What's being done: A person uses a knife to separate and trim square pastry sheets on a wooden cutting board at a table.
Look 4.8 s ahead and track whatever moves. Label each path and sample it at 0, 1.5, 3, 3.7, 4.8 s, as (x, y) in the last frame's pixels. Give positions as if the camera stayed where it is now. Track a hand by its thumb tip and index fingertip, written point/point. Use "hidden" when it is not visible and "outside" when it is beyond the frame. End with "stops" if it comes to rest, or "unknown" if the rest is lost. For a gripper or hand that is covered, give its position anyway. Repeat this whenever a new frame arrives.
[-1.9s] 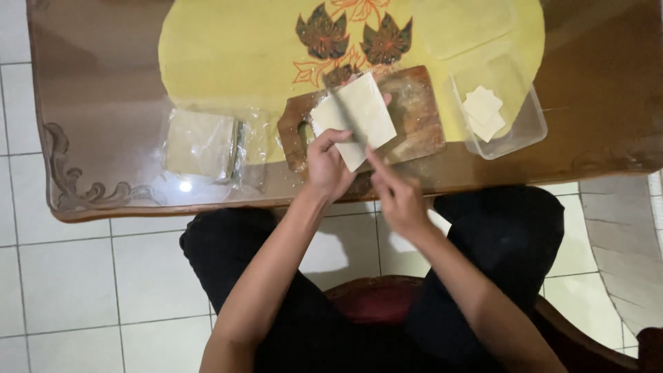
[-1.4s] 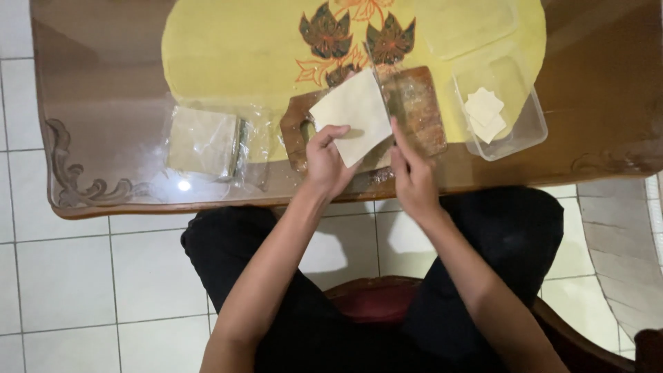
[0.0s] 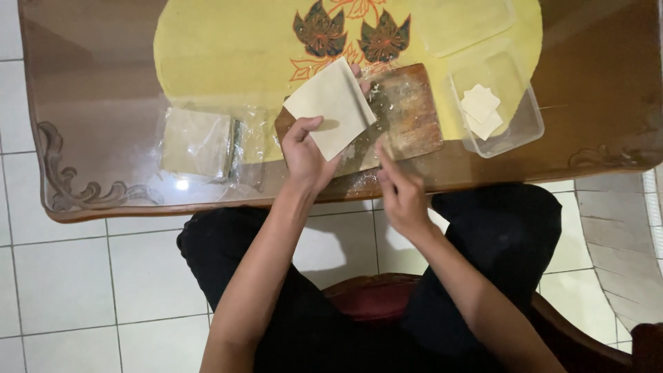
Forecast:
square pastry sheet: (330, 108) (390, 152) (360, 117) (358, 115) (363, 121)
black-handled knife: (374, 137) (450, 92) (353, 138) (362, 134) (396, 110)
left hand: (322, 119)/(337, 102) (380, 147)/(404, 136) (345, 142)/(356, 110) (342, 143)/(355, 115) (353, 150)/(370, 104)
right hand: (381, 172)/(376, 148) (418, 130)/(460, 84) (368, 170)/(359, 146) (375, 166)/(368, 141) (375, 153)/(400, 112)

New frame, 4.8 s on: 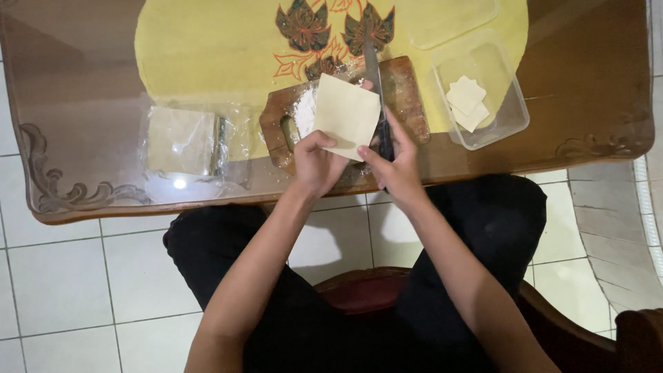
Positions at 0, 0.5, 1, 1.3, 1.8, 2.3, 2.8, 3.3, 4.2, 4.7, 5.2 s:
square pastry sheet: (346, 115) (359, 121) (315, 99) (316, 100) (321, 103) (322, 104) (335, 108) (361, 104) (332, 102) (316, 96) (315, 96)
black-handled knife: (379, 104) (410, 92) (347, 120) (339, 123) (353, 118) (361, 106) (396, 98) (416, 81) (372, 108) (327, 138) (344, 118)
left hand: (337, 144)/(354, 98) (353, 131)/(363, 125) (310, 116)/(320, 104) (311, 122)/(320, 110) (318, 112)/(330, 101) (321, 112)/(331, 101) (324, 126)/(331, 119) (353, 132)/(362, 98) (327, 116)/(336, 108) (303, 113)/(321, 88) (303, 113)/(321, 83)
right hand: (359, 147)/(385, 106) (389, 129)/(416, 88) (364, 153)/(355, 128) (360, 163)/(349, 135) (364, 152)/(357, 125) (369, 141)/(365, 116) (396, 124)/(399, 95) (392, 115)/(427, 79) (383, 143)/(381, 110) (347, 174)/(335, 145) (359, 152)/(352, 125)

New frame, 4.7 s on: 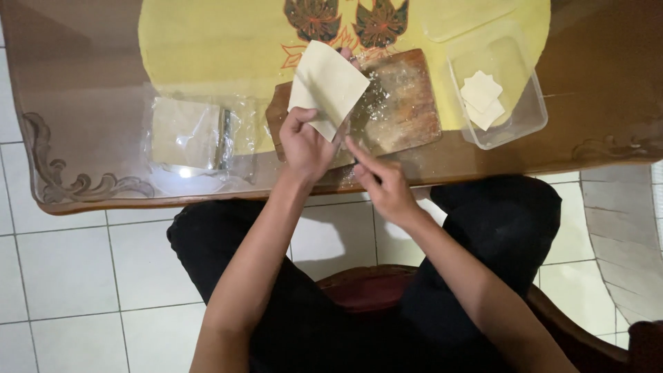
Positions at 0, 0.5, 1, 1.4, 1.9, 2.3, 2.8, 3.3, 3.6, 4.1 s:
square pastry sheet: (327, 89) (326, 88) (332, 92) (335, 93) (336, 89) (338, 91) (369, 98) (371, 119) (345, 99) (340, 101)
black-handled knife: (338, 133) (356, 112) (355, 114) (365, 101) (364, 113) (399, 97) (426, 78) (416, 73) (367, 129) (372, 114)
left hand: (314, 107)/(333, 81) (314, 106)/(334, 75) (327, 118)/(343, 89) (331, 115)/(347, 95) (334, 114)/(351, 93) (332, 108)/(349, 92) (361, 131)/(385, 102) (367, 117)/(385, 109) (340, 116)/(349, 99) (336, 121)/(349, 105)
right hand: (358, 171)/(346, 141) (371, 148)/(364, 120) (368, 151)/(363, 123) (373, 139)/(371, 109) (374, 152)/(370, 122) (400, 127)/(408, 94) (394, 118)/(438, 74) (405, 122)/(421, 61) (381, 164)/(373, 133) (382, 148)/(377, 121)

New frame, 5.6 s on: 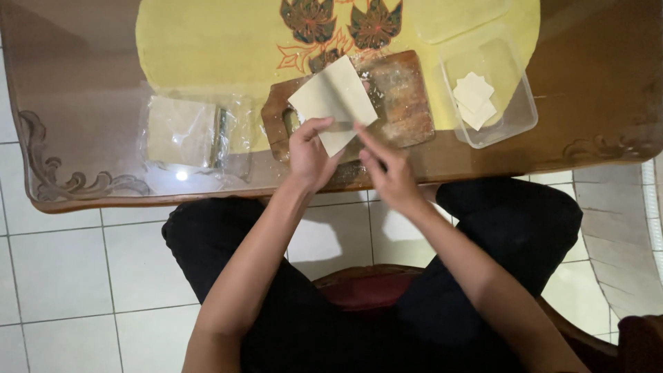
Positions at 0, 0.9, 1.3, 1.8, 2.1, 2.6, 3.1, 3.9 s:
square pastry sheet: (333, 105) (327, 109) (328, 109) (317, 108) (288, 92) (288, 87) stops
black-handled knife: (352, 121) (367, 119) (367, 118) (366, 120) (399, 126) (398, 126) (386, 117) (412, 124)
left hand: (317, 126)/(327, 113) (319, 120)/(331, 105) (320, 121)/(332, 105) (312, 113)/(323, 99) (275, 80)/(285, 55) (269, 73)/(279, 52) stops
right hand: (361, 152)/(353, 125) (381, 148)/(378, 116) (379, 145)/(377, 115) (380, 150)/(377, 118) (411, 149)/(410, 118) (410, 147)/(406, 115) (400, 135)/(396, 105) (426, 146)/(420, 117)

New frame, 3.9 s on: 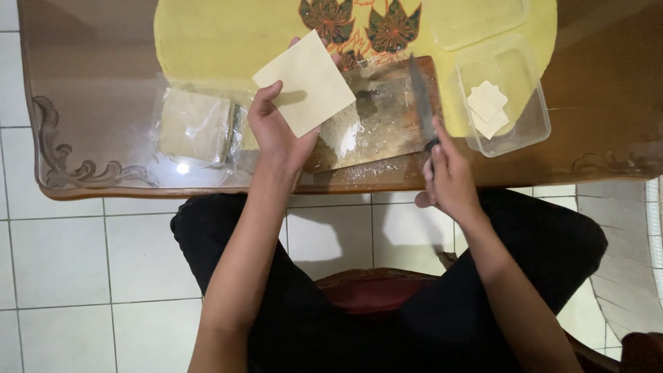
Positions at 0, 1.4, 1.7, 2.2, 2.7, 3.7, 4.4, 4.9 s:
square pastry sheet: (305, 84) (308, 81) (305, 80) (308, 84) (311, 84) (433, 89) (347, 117) (339, 106)
black-handled knife: (427, 127) (375, 168) (381, 165) (376, 158) (399, 129) (535, 71) (370, 142) (363, 128)
left hand: (287, 67)/(298, 43) (284, 81)/(311, 33) (280, 82)/(309, 36) (280, 83)/(316, 38) (286, 68)/(313, 33) (370, 114)/(374, 86) (342, 121)/(354, 62) (333, 120)/(348, 74)
right hand: (440, 150)/(435, 120) (382, 188)/(385, 158) (384, 186)/(391, 157) (379, 176)/(386, 148) (411, 150)/(412, 121) (474, 84)/(563, 68) (388, 173)/(377, 147) (381, 161)/(370, 135)

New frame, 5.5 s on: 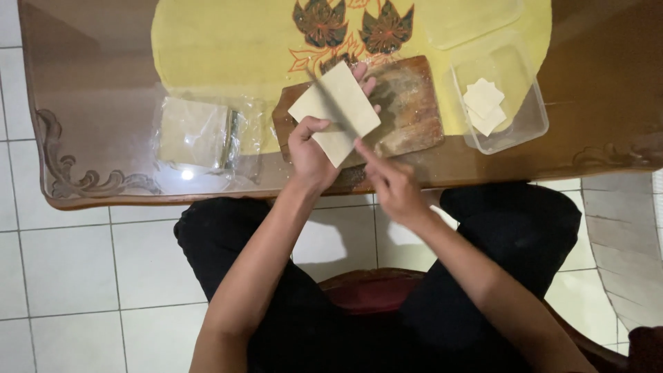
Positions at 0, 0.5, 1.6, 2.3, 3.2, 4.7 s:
square pastry sheet: (335, 112) (328, 109) (323, 106) (376, 117) (339, 108) (331, 111)
black-handled knife: (352, 136) (372, 112) (385, 117) (443, 74) (355, 137) (376, 123)
left hand: (329, 122)/(348, 86) (315, 121)/(331, 92) (311, 97)/(331, 66) (355, 129)/(381, 112) (344, 132)/(359, 112) (337, 121)/(338, 101)
right hand: (371, 168)/(360, 142) (387, 149)/(379, 124) (390, 144)/(387, 116) (412, 107)/(457, 60) (375, 175)/(366, 152) (388, 151)/(383, 122)

